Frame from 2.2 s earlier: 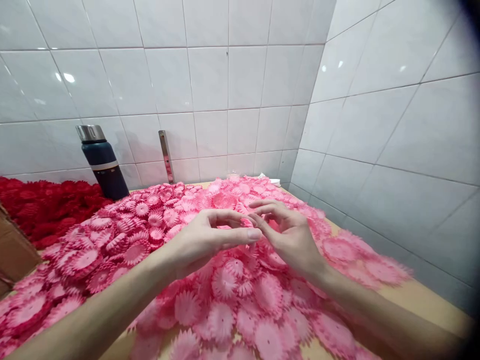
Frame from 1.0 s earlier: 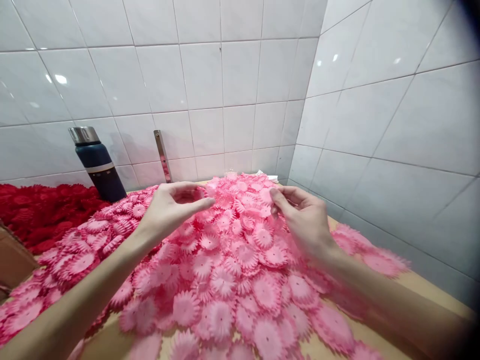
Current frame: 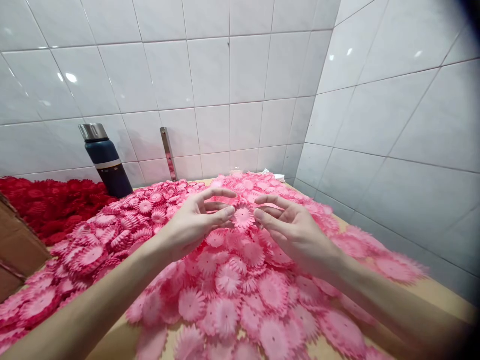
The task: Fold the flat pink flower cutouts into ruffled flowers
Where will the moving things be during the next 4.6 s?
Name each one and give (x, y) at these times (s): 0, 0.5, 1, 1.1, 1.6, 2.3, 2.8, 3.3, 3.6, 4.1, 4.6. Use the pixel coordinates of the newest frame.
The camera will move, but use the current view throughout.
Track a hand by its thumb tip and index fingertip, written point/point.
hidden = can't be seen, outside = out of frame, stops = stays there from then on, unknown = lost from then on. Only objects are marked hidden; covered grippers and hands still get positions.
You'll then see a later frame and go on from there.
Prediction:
left hand: (240, 210)/(239, 198) (245, 216)/(241, 215) (247, 216)/(248, 216) (247, 212)/(250, 215) (256, 226)/(246, 207) (255, 233)/(249, 213) stops
right hand: (255, 210)/(254, 205) (256, 209)/(263, 209) (256, 209)/(257, 212) (257, 208)/(257, 211) (258, 211)/(259, 209) (249, 221)/(254, 215) (250, 229)/(253, 218) (250, 227)/(254, 219) (250, 226)/(253, 217) (250, 223)/(253, 218) (249, 229)/(253, 222)

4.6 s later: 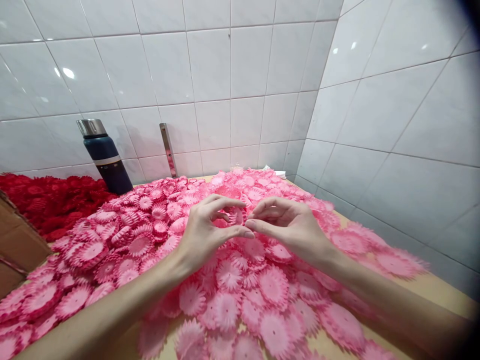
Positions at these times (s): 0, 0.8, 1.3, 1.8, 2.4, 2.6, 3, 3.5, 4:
small stack of pink flower cutouts: (241, 215) (246, 217) (242, 213) (253, 215) (245, 212) (242, 212) (245, 215) (246, 216) (251, 219)
left hand: (255, 231)/(248, 210) (257, 233)/(254, 213) (253, 228)/(251, 198) (259, 237)/(256, 202) (247, 222)/(249, 205) (246, 221)/(249, 215) (249, 229)/(253, 213) (259, 230)/(240, 232) (245, 222)/(245, 240)
right hand: (249, 224)/(254, 217) (252, 224)/(259, 220) (251, 223)/(252, 221) (254, 218)/(253, 213) (252, 217)/(250, 215) (255, 215)/(252, 213) (253, 221)/(251, 216) (251, 230)/(258, 222) (255, 226)/(266, 220)

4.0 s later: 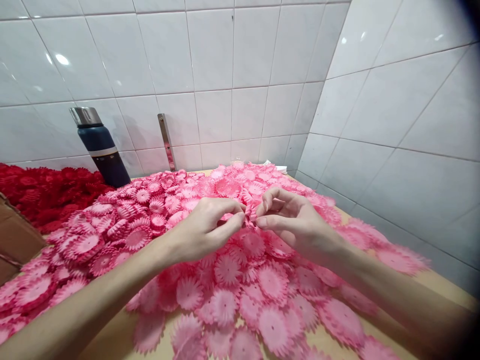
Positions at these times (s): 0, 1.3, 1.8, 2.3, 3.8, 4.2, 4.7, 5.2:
small stack of pink flower cutouts: (251, 213) (272, 191) (257, 205) (255, 206) (245, 212) (246, 210) (249, 215) (253, 203)
pink flower cutout: (247, 213) (211, 180) hidden hidden hidden hidden hidden hidden
pink flower cutout: hidden hidden hidden hidden hidden hidden (247, 215) (228, 189)
left hand: (244, 216)/(244, 234) (205, 180)/(203, 193) unknown
right hand: (255, 220)/(266, 214) (276, 185)/(285, 199) (265, 198)/(269, 209) (261, 198)/(262, 211) (252, 214)/(246, 221) (250, 220)/(247, 225) (253, 224)/(252, 232) (260, 208)/(261, 216)

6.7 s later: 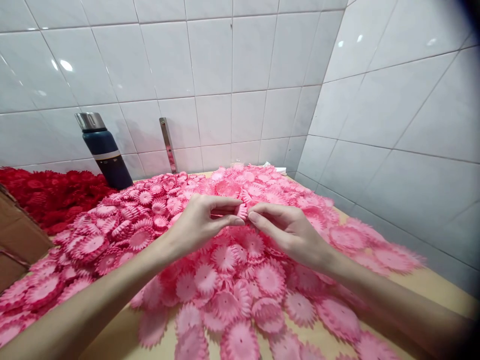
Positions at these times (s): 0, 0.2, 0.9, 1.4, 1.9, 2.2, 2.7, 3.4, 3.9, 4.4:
small stack of pink flower cutouts: (243, 212) (242, 213) (244, 214) (244, 214) (244, 215) (244, 216) (246, 216) (249, 204) (252, 198) (243, 211)
pink flower cutout: hidden hidden hidden hidden hidden hidden (244, 216) (234, 204) (221, 201) hidden
left hand: (246, 222)/(247, 218) (250, 224)/(248, 216) (249, 225)/(242, 223) (249, 225)/(242, 223) (248, 227)/(244, 225) (250, 228)/(246, 228) (254, 228)/(248, 231) (231, 200)/(228, 209) (223, 197)/(217, 203) (252, 216)/(249, 224)
right hand: (249, 217)/(238, 222) (250, 218)/(242, 223) (248, 219)/(239, 222) (249, 219)/(238, 221) (247, 220)/(244, 227) (246, 224)/(244, 228) (247, 227)/(243, 230) (259, 205)/(260, 211) (260, 198)/(261, 207) (249, 216)/(243, 218)

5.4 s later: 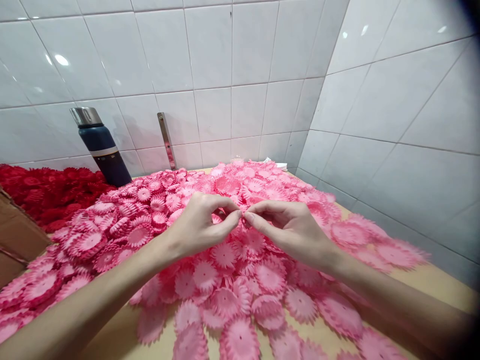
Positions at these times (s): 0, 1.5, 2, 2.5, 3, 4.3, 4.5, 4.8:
left hand: (237, 215)/(246, 224) (244, 209)/(246, 218) (244, 210)/(247, 218) (246, 213)/(248, 226) (234, 203)/(234, 218) (249, 211)/(252, 221) (249, 212)/(250, 223) (251, 214)/(251, 224)
right hand: (247, 219)/(239, 220) (246, 217)/(239, 214) (245, 219)/(238, 215) (247, 219)/(240, 219) (256, 210)/(258, 217) (249, 213)/(237, 212) (249, 214)/(237, 214) (248, 215)/(237, 217)

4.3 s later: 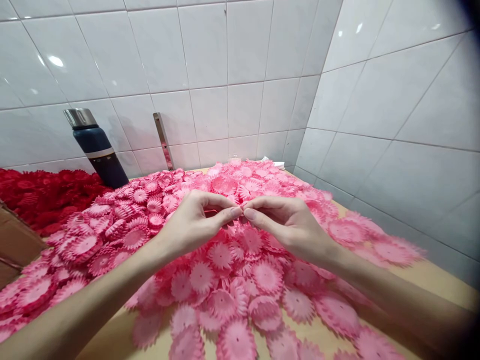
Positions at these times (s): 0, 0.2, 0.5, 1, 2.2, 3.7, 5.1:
left hand: (245, 211)/(248, 222) (245, 213)/(246, 223) (247, 215)/(247, 225) (246, 221)/(248, 227) (250, 223)/(249, 230) (246, 221)/(245, 231) (215, 200)/(219, 209)
right hand: (245, 214)/(233, 213) (244, 215)/(233, 215) (243, 216)/(233, 217) (245, 217)/(236, 220) (243, 221)/(240, 227) (244, 221)/(239, 224) (256, 204)/(259, 215)

